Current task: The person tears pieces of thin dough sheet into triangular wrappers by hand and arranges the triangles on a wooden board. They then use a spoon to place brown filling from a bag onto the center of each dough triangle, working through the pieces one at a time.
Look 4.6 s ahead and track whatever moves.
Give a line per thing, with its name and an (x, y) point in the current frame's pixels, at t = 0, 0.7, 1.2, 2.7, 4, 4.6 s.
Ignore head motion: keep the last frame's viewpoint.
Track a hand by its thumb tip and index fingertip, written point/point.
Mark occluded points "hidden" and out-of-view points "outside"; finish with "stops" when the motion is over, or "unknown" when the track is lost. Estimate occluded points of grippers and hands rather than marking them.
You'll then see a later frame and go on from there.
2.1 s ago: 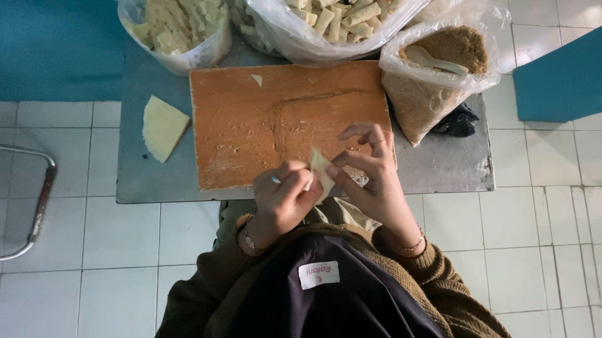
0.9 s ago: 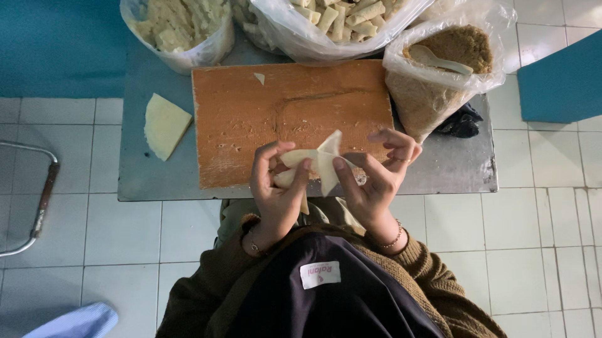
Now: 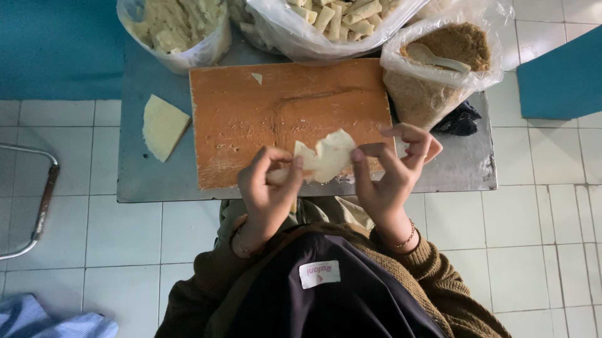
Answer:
small stack of dough wrappers: (277, 177) hidden hidden hidden hidden (298, 221)
triangular dough wrapper: (334, 155) (382, 169) (347, 162) (362, 146) stops
triangular dough wrapper: (305, 157) (299, 176) (286, 177) (306, 151) (302, 145) (302, 145)
left hand: (301, 160)/(293, 164) (296, 177)/(291, 173) (287, 180)/(280, 174) (313, 143)/(325, 129) (289, 223)/(292, 224) (293, 219)/(288, 221)
right hand: (353, 151)/(361, 155) (400, 150)/(406, 165) (345, 141)/(349, 144) (363, 120)/(370, 118) (362, 174)/(364, 165) (353, 187)/(354, 177)

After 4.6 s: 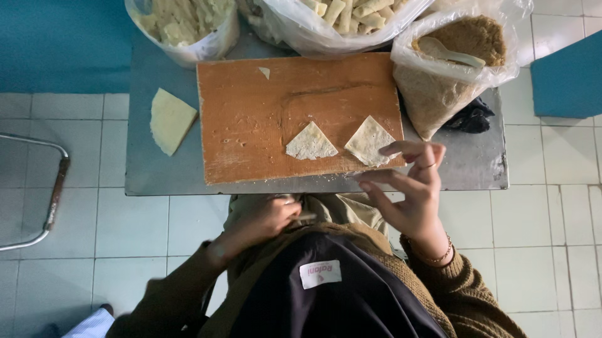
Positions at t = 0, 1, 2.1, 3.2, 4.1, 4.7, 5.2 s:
small stack of dough wrappers: (303, 217) (329, 152) (319, 186) (314, 175) (315, 175) (316, 170) (291, 175)
triangular dough wrapper: hidden hidden hidden hidden (329, 186) (333, 181) (346, 159)
left hand: (298, 215)/(294, 217) (313, 179)/(298, 134) (326, 201)/(313, 157) (307, 193)/(291, 156) (310, 194)/(288, 138) (316, 195)/(301, 149) (276, 180)/(247, 139)
right hand: (359, 184)/(361, 174) (341, 162)/(351, 159) (335, 192)/(338, 186) (331, 201)/(333, 184) (342, 176)/(341, 166) (324, 184)/(327, 168) (354, 156)/(367, 151)

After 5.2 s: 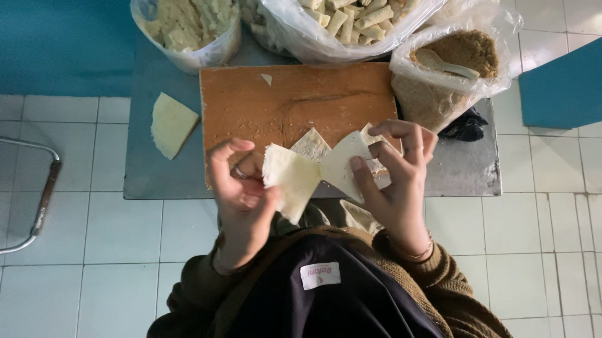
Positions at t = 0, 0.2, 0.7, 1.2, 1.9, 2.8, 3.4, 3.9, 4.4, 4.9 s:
small stack of dough wrappers: (291, 180) (243, 173) (191, 162) (252, 146) (303, 158) (303, 170) (308, 149) (304, 146) (306, 167) (301, 168)
triangular dough wrapper: (345, 165) (329, 150) (268, 119) (261, 128) (245, 148) stops
left hand: (276, 184)/(248, 144) (226, 187)/(192, 136) (180, 176)/(137, 136) (247, 162)/(217, 124) (303, 181)/(282, 160) (293, 176)/(265, 149) (302, 166)/(280, 138) (300, 164)/(286, 158) (310, 168)/(292, 134) (289, 160)/(282, 150)
right hand: (352, 162)/(365, 157) (341, 152)/(349, 147) (271, 138)/(269, 129) (283, 174)/(283, 152) (310, 170)/(312, 165) (308, 168)/(314, 150) (313, 163)/(313, 149) (299, 168)/(313, 147) (312, 170)/(312, 159) (314, 162)/(324, 157)

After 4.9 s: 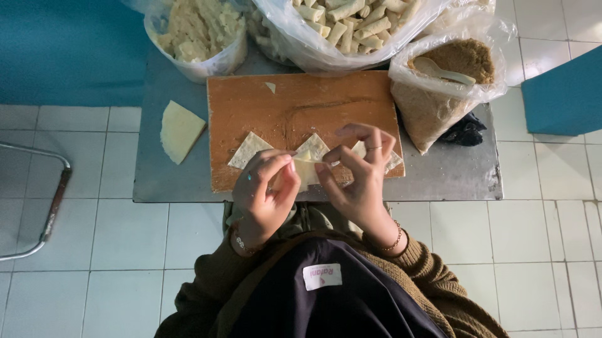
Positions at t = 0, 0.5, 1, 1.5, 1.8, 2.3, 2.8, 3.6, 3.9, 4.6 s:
small stack of dough wrappers: (304, 173) (312, 169) (279, 166) (290, 176) (298, 175) (249, 141) (163, 137) (257, 144) (298, 150) (298, 167)
triangular dough wrapper: hidden hidden (312, 168) (316, 193) (319, 196) (322, 229) (242, 134) (252, 110) stops
left hand: (292, 165)/(285, 154) (318, 176)/(309, 159) (271, 165)/(251, 161) (279, 175)/(256, 167) (285, 170)/(264, 161) (229, 134)/(208, 122) (138, 137)/(107, 137) (242, 136)/(210, 110) (296, 173)/(259, 126) (305, 183)/(273, 133)
right hand: (317, 167)/(326, 162) (316, 168)/(323, 161) (324, 173)/(333, 171) (333, 188)/(337, 192) (327, 199)/(319, 202) (321, 216)/(314, 211) (245, 118)/(241, 115) (283, 167)/(270, 143) (312, 158)/(312, 148) (311, 186)/(315, 169)

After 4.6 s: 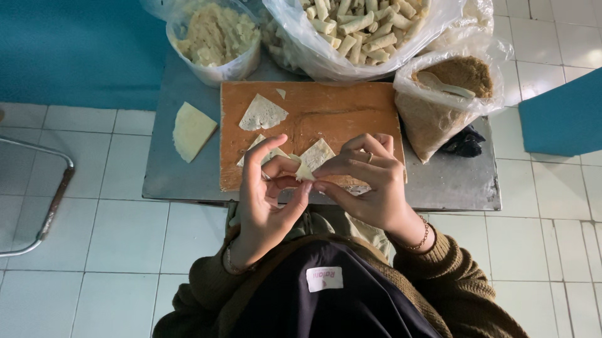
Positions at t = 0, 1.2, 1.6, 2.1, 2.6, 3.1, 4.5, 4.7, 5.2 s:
small stack of dough wrappers: (304, 170) (312, 163) (304, 165) (291, 184) (273, 163) (255, 154) (285, 176) (273, 166) (268, 152)
triangular dough wrapper: hidden hidden (341, 154) (353, 148) (347, 159) (315, 109) (311, 142) (313, 128) (318, 120)
left hand: (310, 186)/(281, 137) (306, 189)/(288, 132) (287, 177)/(268, 134) (265, 173)/(250, 140) (261, 152)/(248, 130) (253, 144)/(244, 125) (265, 167)/(250, 144) (253, 162)/(234, 138) (249, 153)/(232, 132)
right hand: (316, 189)/(320, 173) (334, 172)/(328, 166) (353, 144)/(348, 140) (374, 134)/(367, 128) (343, 147)/(343, 140) (317, 123)/(316, 116) (328, 132)/(332, 128) (334, 114)/(337, 112) (331, 117)/(344, 119)

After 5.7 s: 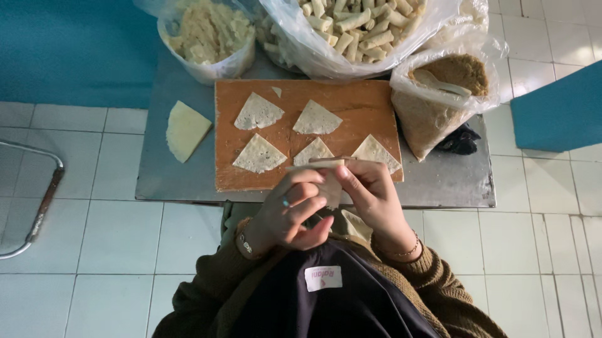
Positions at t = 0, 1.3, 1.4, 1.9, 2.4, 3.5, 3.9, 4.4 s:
small stack of dough wrappers: (325, 178) (327, 177) (342, 171) (401, 156) (447, 152) (224, 130) (186, 127) (186, 127)
triangular dough wrapper: hidden hidden (320, 181) (315, 169) (370, 113) (364, 113) stops
left hand: (329, 213)/(322, 196) (309, 180)/(310, 183) (305, 178)/(307, 178) (297, 164)/(296, 166) (357, 115)/(360, 115) (213, 128)/(213, 124) (187, 122)/(166, 106) (264, 157)/(264, 141)
right hand: (338, 170)/(321, 169) (350, 169)/(347, 161) (356, 167)/(353, 162) (423, 150)/(415, 151) (470, 152)/(465, 143) (366, 161)/(362, 146) (407, 136)/(402, 123) (467, 79)/(467, 78)

